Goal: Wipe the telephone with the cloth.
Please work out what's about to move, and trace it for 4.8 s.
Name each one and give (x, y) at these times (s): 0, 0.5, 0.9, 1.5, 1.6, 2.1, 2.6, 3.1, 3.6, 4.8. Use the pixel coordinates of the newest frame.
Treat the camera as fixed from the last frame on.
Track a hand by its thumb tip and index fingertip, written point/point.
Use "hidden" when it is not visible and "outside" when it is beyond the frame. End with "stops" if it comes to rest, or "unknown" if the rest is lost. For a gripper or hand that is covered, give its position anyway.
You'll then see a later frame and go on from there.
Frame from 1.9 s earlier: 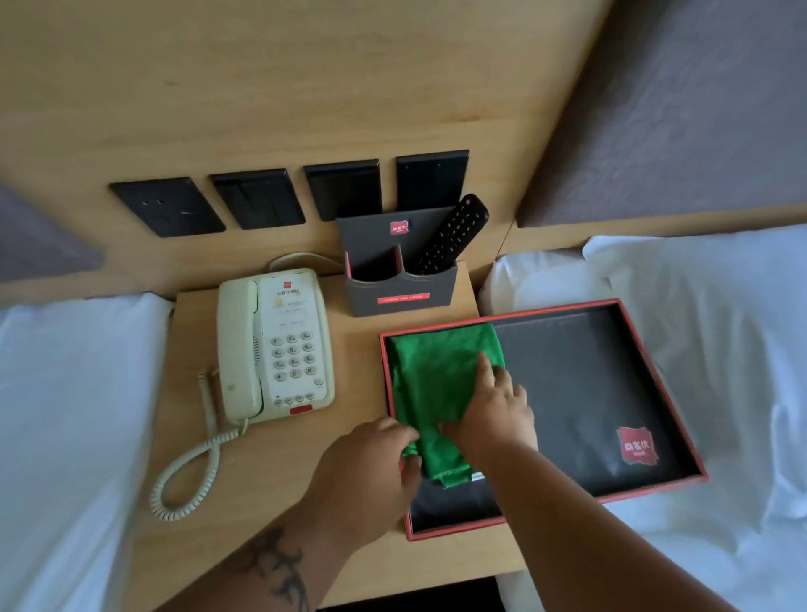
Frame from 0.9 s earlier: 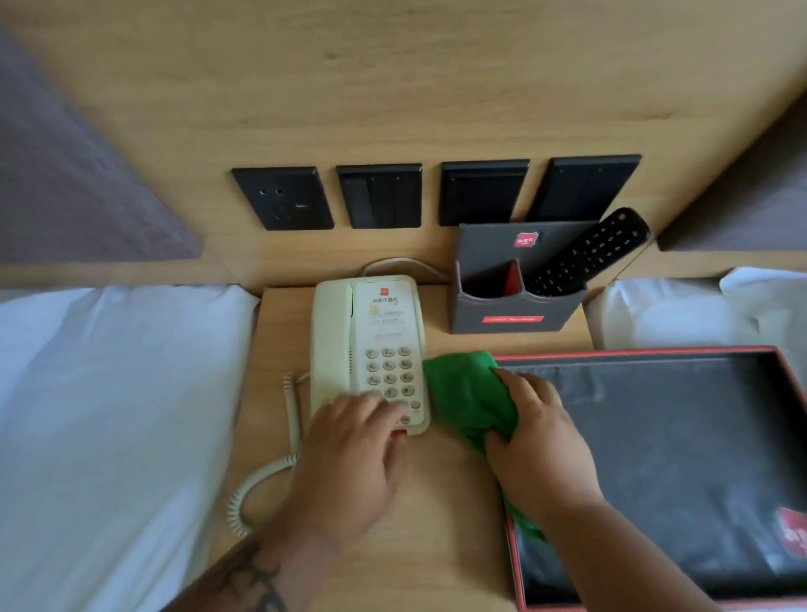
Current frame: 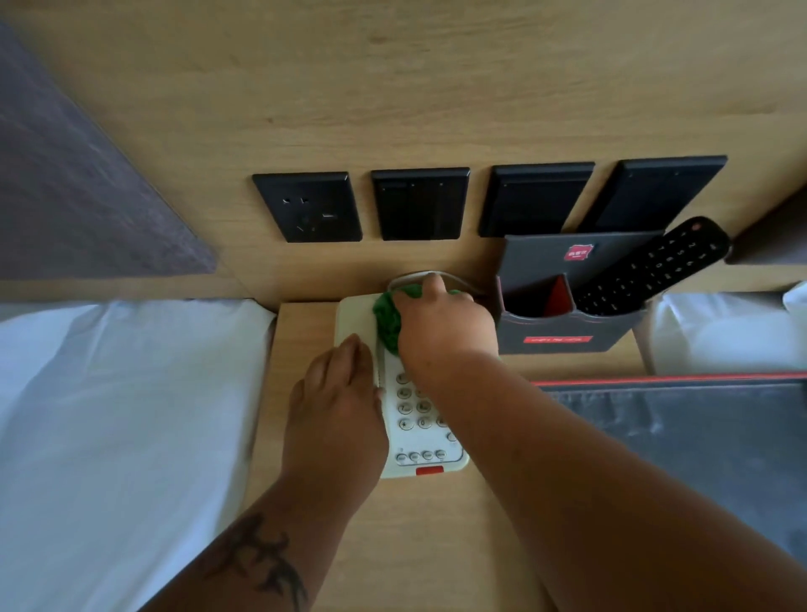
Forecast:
green cloth: (388, 318) (407, 359) (394, 318) (414, 366) (425, 394) (408, 331) (422, 480) (416, 391) (384, 335) (355, 463)
left hand: (369, 409)/(359, 359) (375, 412)/(359, 364) (371, 409)/(359, 359) (371, 404)/(360, 360) (370, 407)/(358, 360) (368, 407)/(358, 359) (365, 403)/(359, 355) (368, 391)/(347, 337) (381, 435)/(313, 370) (322, 507)/(335, 430)
right hand: (419, 324)/(406, 294) (441, 381)/(435, 353) (431, 319)/(425, 295) (433, 392)/(426, 325) (442, 410)/(435, 344) (413, 366)/(419, 305) (461, 523)/(432, 446) (452, 429)/(432, 360) (423, 358)/(393, 279) (416, 474)/(354, 437)

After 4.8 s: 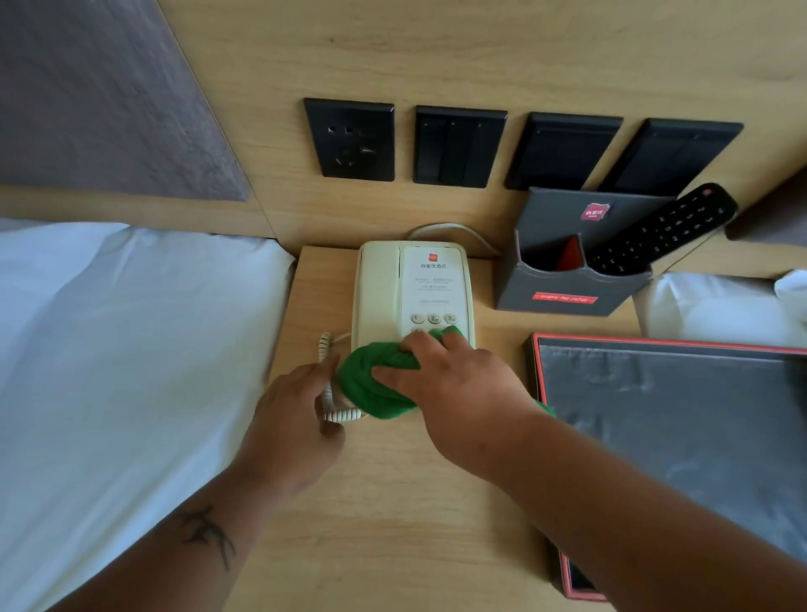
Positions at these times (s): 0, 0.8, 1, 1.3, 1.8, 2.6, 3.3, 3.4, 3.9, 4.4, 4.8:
green cloth: (372, 381) (470, 404) (437, 393) (429, 373) (434, 347) (445, 323) (505, 374) (504, 386) (513, 406) (514, 384) (416, 280)
cream telephone handset: (377, 309) (388, 316) (415, 262) (402, 369) (405, 377) (432, 364) (371, 311) (370, 311) (382, 317) stops
left hand: (336, 423)/(352, 358) (395, 322)/(391, 317) (411, 326)/(424, 310) (388, 329)/(422, 320) (352, 289)/(418, 303) (421, 327)/(443, 323) (359, 302)/(360, 294) (358, 295)/(355, 290) (368, 301)/(364, 295) (368, 297)/(358, 291) (381, 313)/(345, 287)
right hand: (428, 394)/(373, 357) (479, 369)/(479, 302) (424, 354)/(435, 299) (397, 288)/(419, 261) (407, 349)/(418, 310) (453, 340)/(446, 291) (490, 330)/(494, 292) (490, 341)/(495, 303) (503, 356)/(509, 322) (501, 325)/(505, 290) (441, 306)/(413, 280)

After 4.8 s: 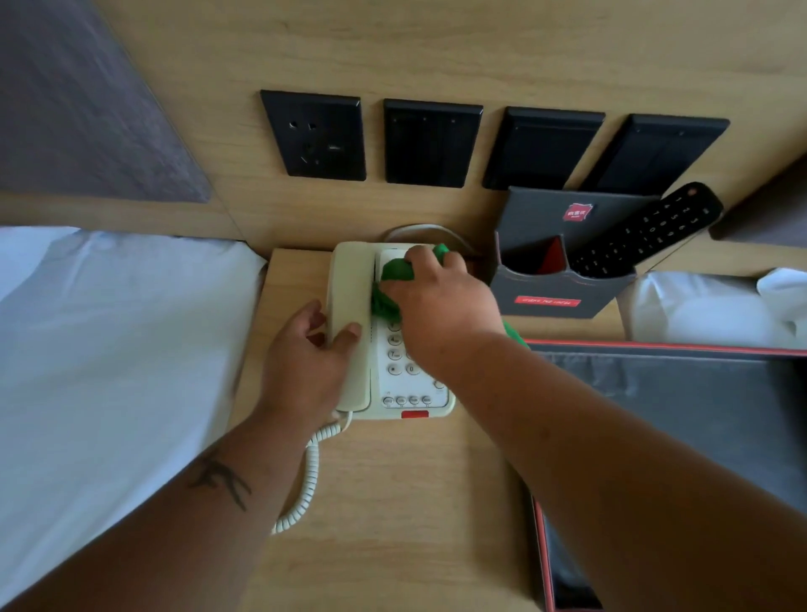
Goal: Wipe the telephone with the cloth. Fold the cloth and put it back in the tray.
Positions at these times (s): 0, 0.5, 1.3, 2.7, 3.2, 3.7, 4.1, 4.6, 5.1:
green cloth: (391, 285) (448, 328) (389, 384) (402, 424) (485, 516) (609, 427) hidden hidden hidden
left hand: (354, 321)/(317, 294) (352, 318)/(310, 291) (345, 339)/(309, 325) (346, 339)/(314, 331) (373, 346)/(341, 318) (543, 411)/(531, 292) unknown
right hand: (417, 313)/(389, 285) (477, 341)/(462, 321) (417, 404)/(392, 381) (434, 457)/(406, 439) (462, 422)/(459, 374) (665, 434)/(730, 272) unknown

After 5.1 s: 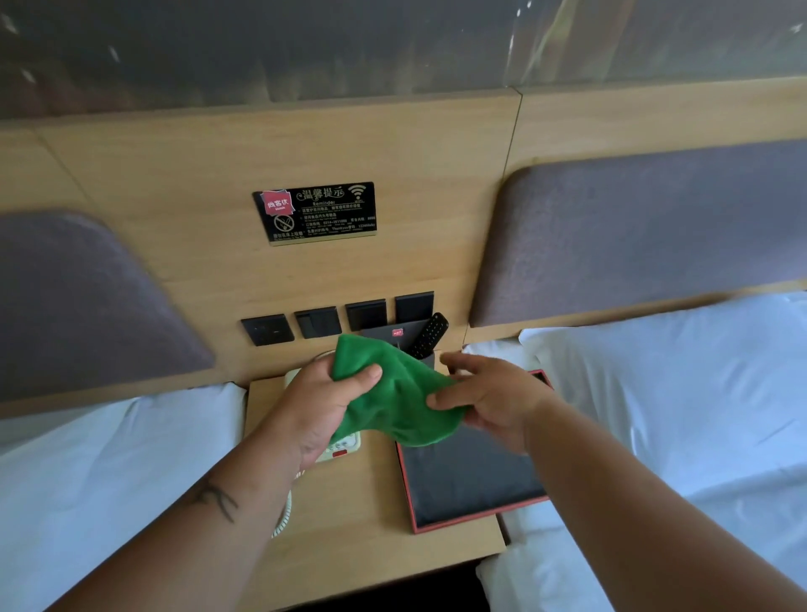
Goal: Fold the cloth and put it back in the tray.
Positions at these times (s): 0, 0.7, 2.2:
green cloth: (393, 394) (425, 425) (438, 437)
left hand: (380, 369)/(387, 361) (393, 420)/(391, 402) (440, 489)/(437, 444)
right hand: (429, 410)/(432, 365) (474, 414)/(458, 382) (451, 477)/(452, 427)

